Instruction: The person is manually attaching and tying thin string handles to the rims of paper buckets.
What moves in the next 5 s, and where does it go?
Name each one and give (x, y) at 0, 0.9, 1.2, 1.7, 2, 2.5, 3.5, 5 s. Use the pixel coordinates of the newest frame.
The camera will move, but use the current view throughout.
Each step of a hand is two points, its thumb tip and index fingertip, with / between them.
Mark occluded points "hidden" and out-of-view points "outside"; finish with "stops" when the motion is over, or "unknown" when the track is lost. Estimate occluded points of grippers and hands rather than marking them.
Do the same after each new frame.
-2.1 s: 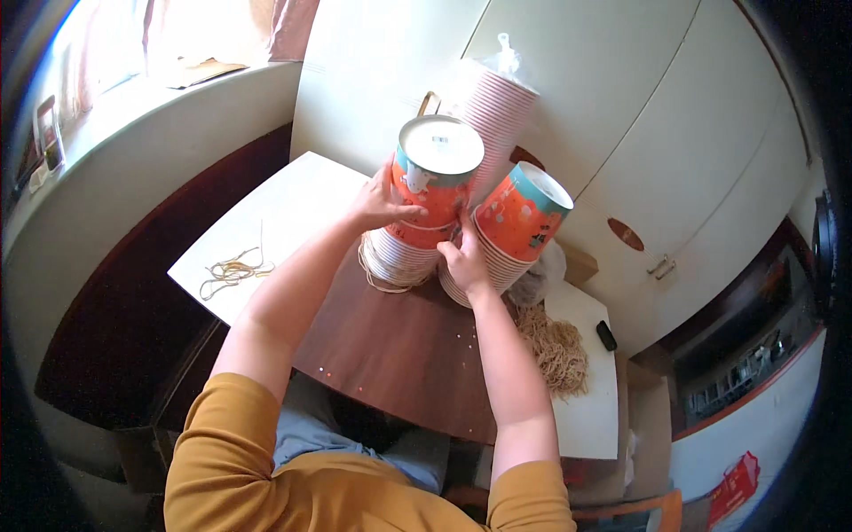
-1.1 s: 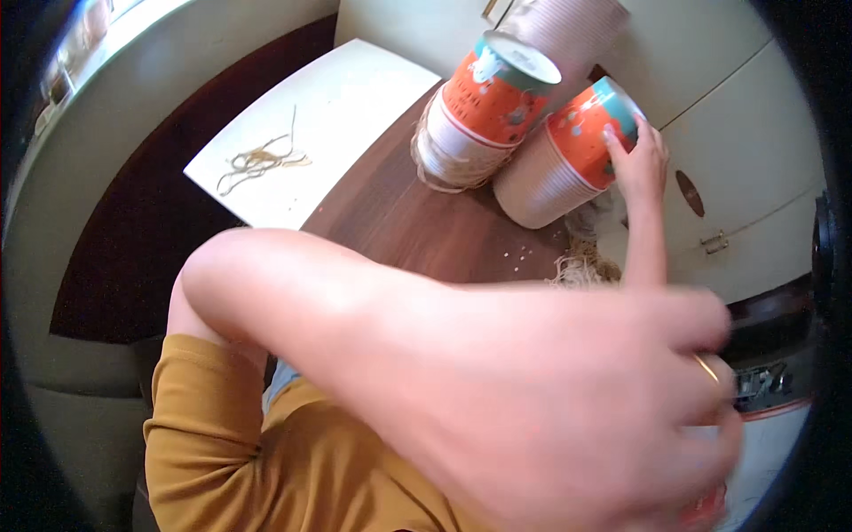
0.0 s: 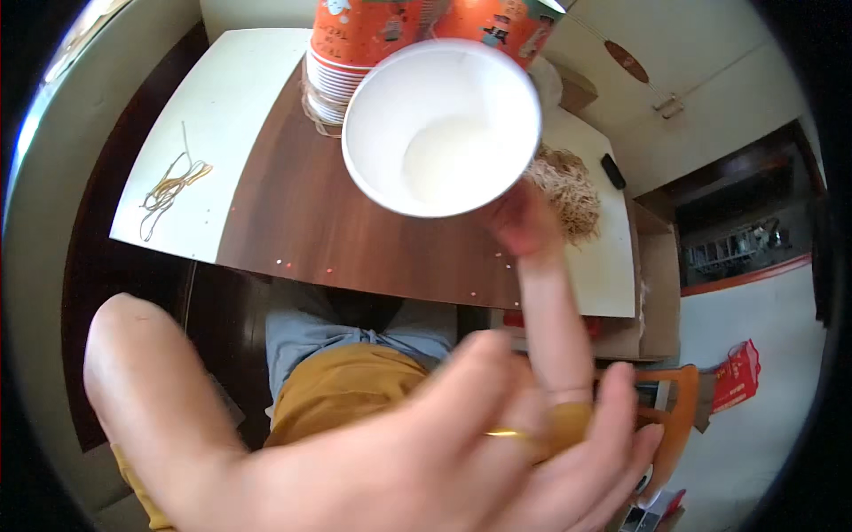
orange and teal paper bucket: (443, 129) (415, 185) (415, 185) (415, 185) (415, 185) (415, 185) (415, 185) (400, 215)
thin beige string: hidden hidden hidden (539, 197) (605, 155) (521, 188) (478, 153) (351, 179)
left hand: (519, 477)/(665, 434) (576, 431)/(675, 402) (389, 369)/(432, 352) (403, 350)/(418, 335) (460, 246)/(469, 234) (513, 208)/(507, 186) (451, 164)/(445, 161) (321, 181)/(328, 177)
right hand: (500, 152)/(471, 146) (533, 219)/(535, 210) (535, 231)/(539, 225) (541, 192)/(542, 191) (643, 131)/(638, 138) (535, 167)/(526, 169) (484, 152)/(494, 84) (358, 182)/(361, 189)

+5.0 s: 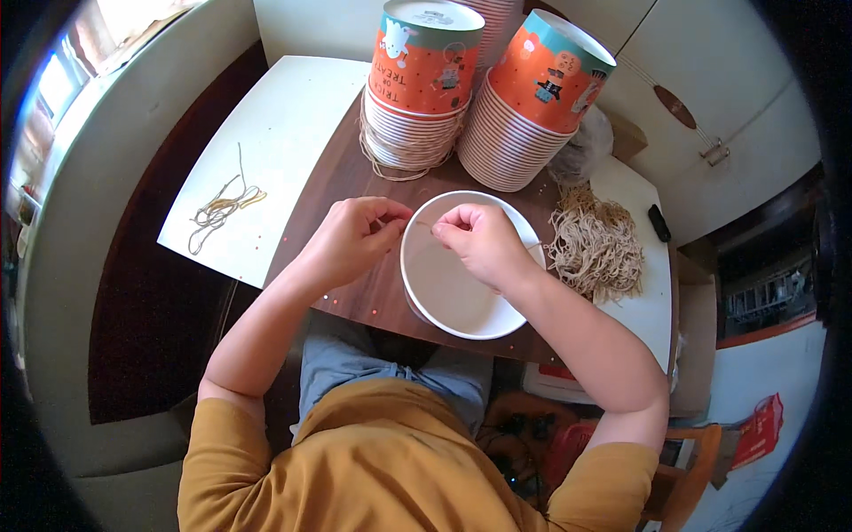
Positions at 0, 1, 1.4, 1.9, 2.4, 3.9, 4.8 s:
orange and teal paper bucket: (469, 270) (467, 270) (469, 274) (457, 245) (457, 245) (382, 212) (383, 219)
thin beige string: (426, 226) (420, 226) (417, 233) (432, 295) (433, 285) (383, 293) (392, 292)
left hand: (397, 224)/(404, 220) (403, 225)/(410, 213) (398, 229)/(400, 223) (380, 286)/(388, 286) (405, 286)/(411, 273) (376, 290)/(375, 284) (384, 301)/(383, 293)
right hand: (432, 230)/(434, 236) (426, 224)/(428, 233) (422, 238)/(431, 234) (450, 336)/(457, 313) (447, 300)/(458, 300) (397, 289)/(383, 282) (410, 286)/(391, 281)

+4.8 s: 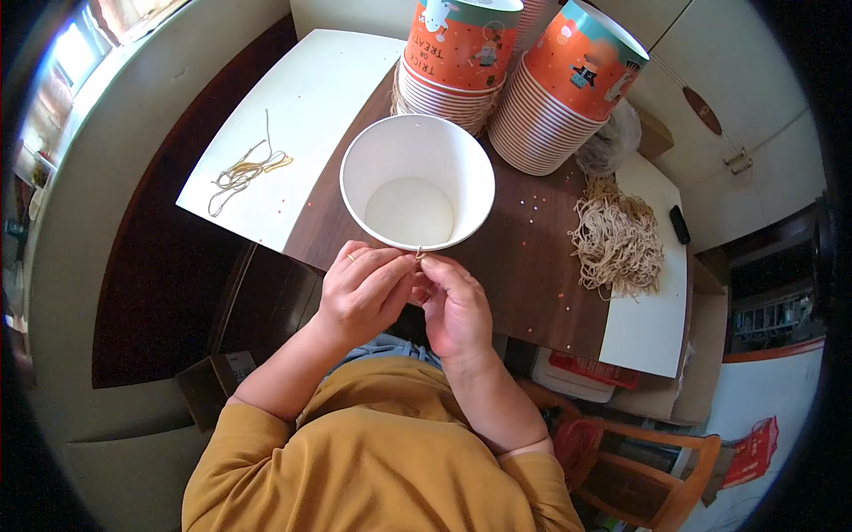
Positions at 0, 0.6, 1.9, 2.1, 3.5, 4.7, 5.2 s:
orange and teal paper bucket: (417, 184) (395, 179) (405, 174) (380, 180) (502, 261) (518, 247) (522, 237)
thin beige string: (418, 261) (406, 261) (431, 250) (425, 254) (495, 275) (511, 271) (482, 225)
left hand: (409, 269)/(410, 260) (397, 268)/(402, 262) (414, 268)/(416, 262) (425, 275)/(421, 266) (452, 183)/(449, 177) (480, 184)/(489, 177) (467, 218)/(465, 213)
right hand: (436, 256)/(418, 251) (425, 248)/(408, 254) (438, 245)/(446, 241) (429, 263)/(445, 241) (492, 201)/(491, 171) (497, 196)/(499, 200) (483, 220)/(483, 221)

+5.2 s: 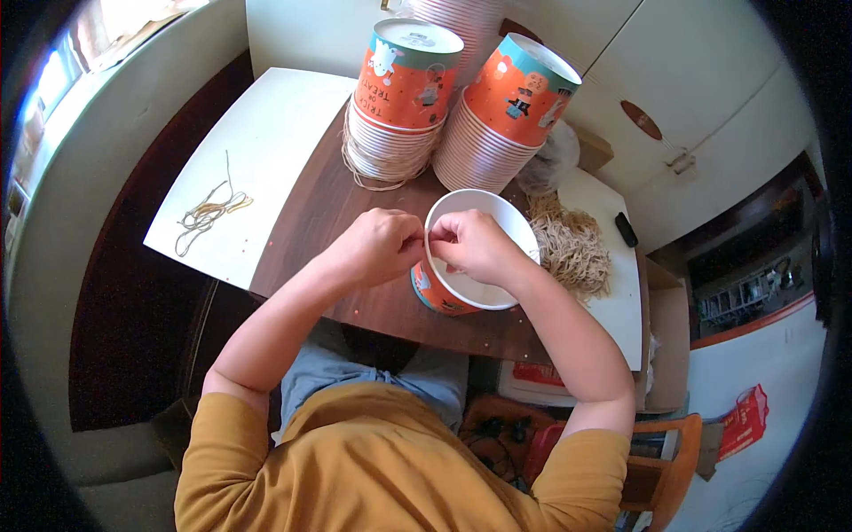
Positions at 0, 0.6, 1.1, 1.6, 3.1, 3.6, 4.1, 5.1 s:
orange and teal paper bucket: (469, 259) (459, 261) (450, 278) (455, 263) (428, 254) (373, 238) stops
thin beige string: (431, 253) (431, 311) (429, 284) (416, 301) (394, 306) (354, 251) (373, 250) (374, 261)
left hand: (417, 247)/(415, 242) (412, 274)/(420, 285) (421, 307)/(428, 305) (414, 298)/(420, 298) (395, 323)/(395, 315) (375, 316)/(373, 310) stops
right hand: (432, 247)/(432, 248) (443, 324)/(443, 311) (439, 241)/(432, 222) (428, 322)/(434, 309) (413, 328)/(414, 317) (394, 316)/(382, 305) (394, 313)/(379, 302) (391, 307)/(378, 302)

